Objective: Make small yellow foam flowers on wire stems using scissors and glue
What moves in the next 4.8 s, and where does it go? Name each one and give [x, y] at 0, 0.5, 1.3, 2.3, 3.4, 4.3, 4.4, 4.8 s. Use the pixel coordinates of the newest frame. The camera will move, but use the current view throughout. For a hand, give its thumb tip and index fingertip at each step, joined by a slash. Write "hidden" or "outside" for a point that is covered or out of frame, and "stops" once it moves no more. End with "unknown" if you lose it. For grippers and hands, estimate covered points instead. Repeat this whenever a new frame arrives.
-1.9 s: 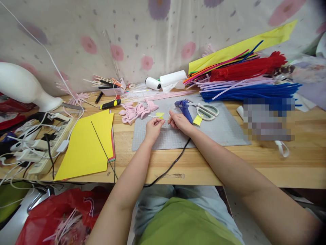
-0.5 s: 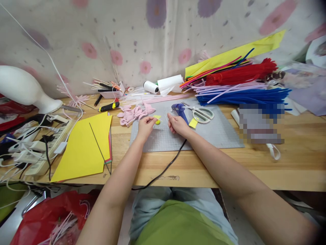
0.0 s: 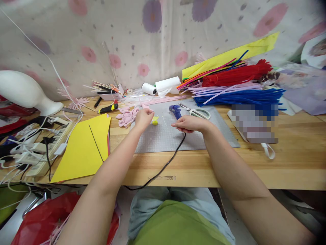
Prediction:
white-handled scissors: [196, 112] [196, 112] [196, 112] [196, 112] [193, 111] [163, 125] [164, 124] [165, 123]
thin white wire stem: [152, 114] [149, 114] [146, 118] [158, 124] [149, 121] [145, 121] stops
left hand: [154, 113]/[153, 116] [151, 115]/[148, 118] [145, 111]/[142, 108] [158, 124]/[156, 125] [158, 121]/[156, 121] [148, 119]/[147, 122] stops
right hand: [169, 126]/[182, 131] [164, 126]/[168, 126] [154, 127]/[160, 119] [158, 123]/[163, 120] [195, 114]/[198, 115] [165, 129]/[165, 124] [166, 128]/[166, 123] [168, 127]/[169, 123]

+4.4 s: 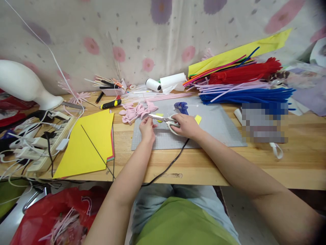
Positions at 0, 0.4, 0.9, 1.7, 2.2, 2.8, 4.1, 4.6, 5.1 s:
white-handled scissors: [169, 121] [170, 120] [170, 120] [170, 120] [171, 121] [182, 110] [209, 109] [212, 110] [212, 110]
thin white wire stem: [149, 117] [151, 116] [151, 116] [152, 116] [152, 116] [152, 116] [155, 118] stops
left hand: [153, 116]/[151, 118] [152, 115]/[150, 118] [151, 115]/[150, 118] [152, 115]/[151, 117] [152, 115]/[151, 117] [152, 115]/[152, 116] [163, 116]/[163, 120] stops
right hand: [171, 125]/[171, 121] [173, 125]/[174, 120] [173, 124]/[174, 122] [173, 124]/[174, 122] [173, 124]/[175, 123] [181, 115]/[186, 113] [210, 106]/[212, 102] [162, 121]/[162, 120] [164, 118]/[165, 119]

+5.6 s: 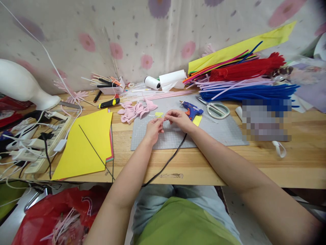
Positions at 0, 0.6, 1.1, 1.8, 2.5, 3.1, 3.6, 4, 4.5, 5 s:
white-handled scissors: [213, 108] [213, 108] [210, 106] [207, 98] [178, 119] [179, 118] [180, 119] [181, 118] [182, 117] [213, 107]
left hand: [165, 117]/[165, 120] [165, 118]/[162, 120] [163, 118]/[160, 120] [162, 117]/[160, 119] [158, 116]/[158, 117] [161, 116]/[158, 117] [161, 116]/[159, 118] [160, 116]/[159, 117] [160, 116]/[159, 118] [164, 118]/[162, 120]
right hand: [165, 117]/[166, 118] [178, 108]/[177, 109] [213, 111]/[216, 108] [209, 104]/[210, 100] [179, 123]/[184, 119] [181, 121]/[184, 118] [181, 123]/[186, 121] [181, 121]/[187, 120] [182, 121]/[187, 118] [212, 111]/[216, 108]

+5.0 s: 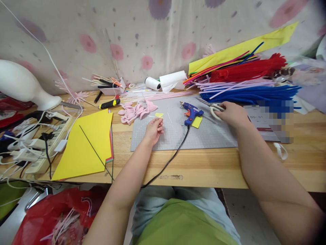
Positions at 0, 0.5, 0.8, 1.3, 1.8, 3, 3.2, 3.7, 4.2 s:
thin white wire stem: [155, 118] [157, 119] [157, 118] [158, 119] [157, 118] [161, 114] [153, 117] [159, 116] [165, 114]
left hand: [164, 119]/[162, 120] [168, 121]/[165, 122] [168, 121]/[166, 122] [168, 122]/[166, 123] [167, 122]/[165, 123] [164, 116]/[164, 117] [170, 121]/[166, 123] [167, 112]/[164, 112] [175, 109]/[173, 111]
right hand: [212, 112]/[217, 108] [181, 113]/[180, 116] [167, 119]/[166, 122] [168, 118]/[171, 123] [169, 117]/[174, 124] [182, 108]/[186, 116] [182, 108]/[187, 116] [184, 106]/[186, 115] [181, 108]/[181, 112]

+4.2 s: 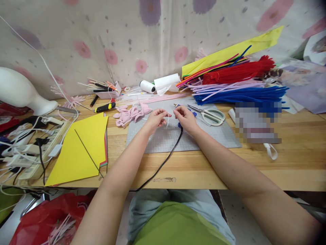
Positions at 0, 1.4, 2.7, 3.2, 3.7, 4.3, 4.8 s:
white-handled scissors: [208, 114] [208, 114] [206, 114] [192, 111] [181, 121] stops
thin white wire stem: [159, 117] [152, 120] stops
left hand: [169, 112]/[166, 114] [166, 122]/[164, 123] [161, 120]/[159, 121] [160, 121]/[158, 122] stops
right hand: [174, 111]/[175, 114] [165, 119]/[168, 123] [209, 120]/[214, 119] [191, 116]/[195, 112] [182, 125]/[183, 119] [182, 125]/[183, 119] [182, 124]/[186, 120]

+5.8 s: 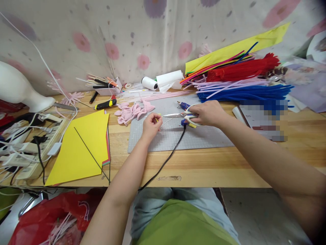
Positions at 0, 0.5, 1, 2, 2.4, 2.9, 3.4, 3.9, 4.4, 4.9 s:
white-handled scissors: [185, 116] [185, 116] [185, 115] [204, 102] [209, 108] [213, 110] stops
thin white wire stem: [158, 117] [159, 118] [158, 118] [158, 117] [157, 116] [155, 117] [154, 117] [152, 118] stops
left hand: [163, 119]/[161, 119] [163, 120]/[161, 119] [163, 119]/[161, 119] [162, 118]/[161, 118] [162, 117]/[161, 117] [163, 117]/[163, 118] [164, 118]/[165, 119] [162, 123]/[161, 126] [167, 123]/[169, 119] [177, 127]/[173, 118]
right hand: [188, 118]/[192, 116] [187, 118]/[191, 115] [188, 117]/[192, 114] [203, 107]/[209, 105] [210, 114]/[216, 112] [164, 116]/[162, 116] [166, 109]/[168, 114] [164, 115]/[171, 119] [184, 108]/[188, 114] [186, 114]/[188, 115]

